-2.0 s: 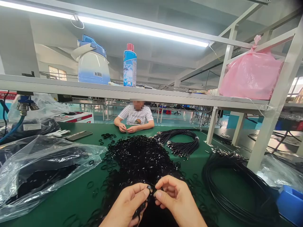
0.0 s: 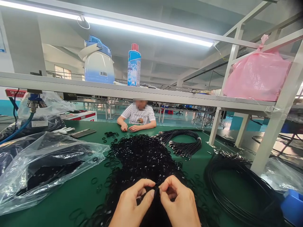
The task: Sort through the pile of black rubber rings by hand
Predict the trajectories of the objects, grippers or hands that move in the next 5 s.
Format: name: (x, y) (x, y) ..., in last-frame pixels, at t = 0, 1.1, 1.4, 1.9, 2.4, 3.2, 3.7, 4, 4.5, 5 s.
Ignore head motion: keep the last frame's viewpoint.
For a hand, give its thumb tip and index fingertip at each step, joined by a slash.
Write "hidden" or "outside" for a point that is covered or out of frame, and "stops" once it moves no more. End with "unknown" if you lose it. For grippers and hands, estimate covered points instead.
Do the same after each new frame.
bunch of black rubber rings: (140, 200) (147, 189) (149, 195) (148, 205) (147, 206) (146, 199) (146, 201) (147, 202) (146, 204) (144, 202)
left hand: (155, 189)/(156, 186) (154, 169)/(158, 177) (156, 172)/(160, 180) (161, 184)/(158, 188) (158, 183)/(159, 194) (154, 174)/(156, 186) (159, 179)/(154, 190) (159, 180)/(152, 195) (157, 181)/(155, 179) (155, 179)/(157, 182)
right hand: (164, 190)/(163, 193) (168, 180)/(164, 183) (161, 189)/(156, 187) (161, 187)/(160, 187) (160, 188)/(156, 185) (156, 195)/(154, 201) (165, 182)/(166, 186) (160, 190)/(159, 187) (170, 183)/(166, 180) (172, 186)/(163, 181)

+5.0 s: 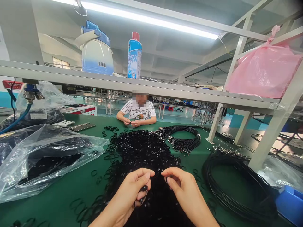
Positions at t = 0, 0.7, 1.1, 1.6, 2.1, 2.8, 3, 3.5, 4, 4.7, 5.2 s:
bunch of black rubber rings: (143, 194) (132, 182) hidden hidden hidden hidden hidden (145, 189) (147, 186) (150, 183) (147, 185)
black rubber ring: hidden hidden hidden hidden (154, 185) (145, 178) (144, 176) hidden hidden hidden hidden
black rubber ring: hidden hidden hidden hidden hidden hidden hidden hidden hidden (159, 186) (166, 184)
left hand: (153, 172)/(155, 175) (142, 161)/(143, 168) (150, 169)/(151, 176) (143, 162)/(146, 172) (152, 183)/(152, 188) (148, 177)/(148, 181) (147, 178)/(150, 171) (149, 180)/(155, 169) (154, 177)/(154, 167) (149, 169)/(153, 165) (150, 166)/(151, 167)
right hand: (170, 179)/(161, 174) (134, 226)/(131, 216) (145, 204)/(141, 209) (131, 217)/(128, 222) (156, 185)/(155, 184) (167, 173)/(165, 176) (166, 175)/(163, 176) (155, 190)/(148, 191) (172, 170)/(165, 176) (160, 184)/(158, 186) (168, 181)/(160, 182)

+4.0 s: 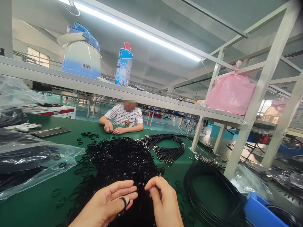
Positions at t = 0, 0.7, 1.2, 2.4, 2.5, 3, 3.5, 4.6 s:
bunch of black rubber rings: (124, 207) (128, 202) (125, 205) hidden hidden hidden hidden hidden
black rubber ring: (124, 203) (122, 198) (118, 195) (123, 212) (124, 212) (111, 204) (109, 204) (108, 206)
black rubber ring: hidden (139, 205) (146, 202) hidden hidden hidden hidden hidden
left hand: (133, 195)/(135, 183) (128, 186)/(135, 180) (130, 182)/(132, 182) (138, 197)/(137, 189) (138, 198)/(138, 192) (129, 190)/(131, 191) (126, 194)/(130, 183) (124, 197)/(129, 184)
right hand: (154, 185)/(146, 192) (139, 203)/(137, 205) (148, 198)/(139, 200) (130, 212)/(124, 215) (135, 208)/(128, 213) (155, 191)/(145, 193) (153, 190)/(141, 191) (151, 189)/(142, 192)

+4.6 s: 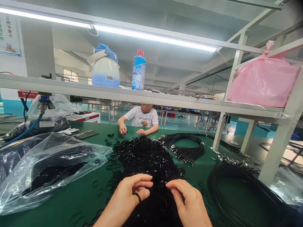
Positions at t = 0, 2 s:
black rubber ring: (138, 197) (144, 201)
left hand: (151, 192)/(154, 180) (151, 191)/(155, 199)
right hand: (174, 186)/(166, 188) (162, 216)/(157, 202)

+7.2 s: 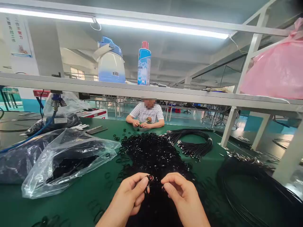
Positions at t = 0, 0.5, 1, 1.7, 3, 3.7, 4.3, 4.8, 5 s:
black rubber ring: (150, 179) (157, 179) (164, 179) hidden hidden hidden hidden hidden hidden
bunch of black rubber rings: hidden hidden hidden hidden hidden (154, 190) (151, 192) (150, 197) (152, 201)

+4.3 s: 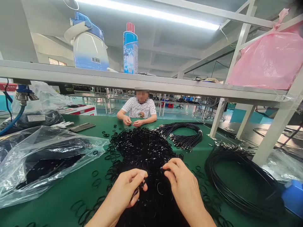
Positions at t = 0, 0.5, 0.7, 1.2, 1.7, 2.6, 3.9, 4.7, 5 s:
bunch of black rubber rings: (138, 189) (137, 195) (139, 198) (137, 198) (137, 197) (144, 185) (147, 180) (147, 185) (149, 193)
left hand: (148, 170)/(148, 179) (150, 170)/(152, 181) (153, 174)/(152, 185) (144, 167)/(150, 175) (144, 167)/(150, 171) (151, 172)/(149, 184) (150, 181)/(155, 167) (150, 177)/(151, 186) (154, 184)/(154, 181)
right hand: (171, 171)/(164, 171) (159, 177)/(156, 183) (158, 176)/(155, 180) (143, 198)/(139, 194) (153, 186)/(145, 180) (164, 177)/(157, 173) (153, 184)/(147, 186) (160, 175)/(157, 171) (158, 176)/(153, 171)

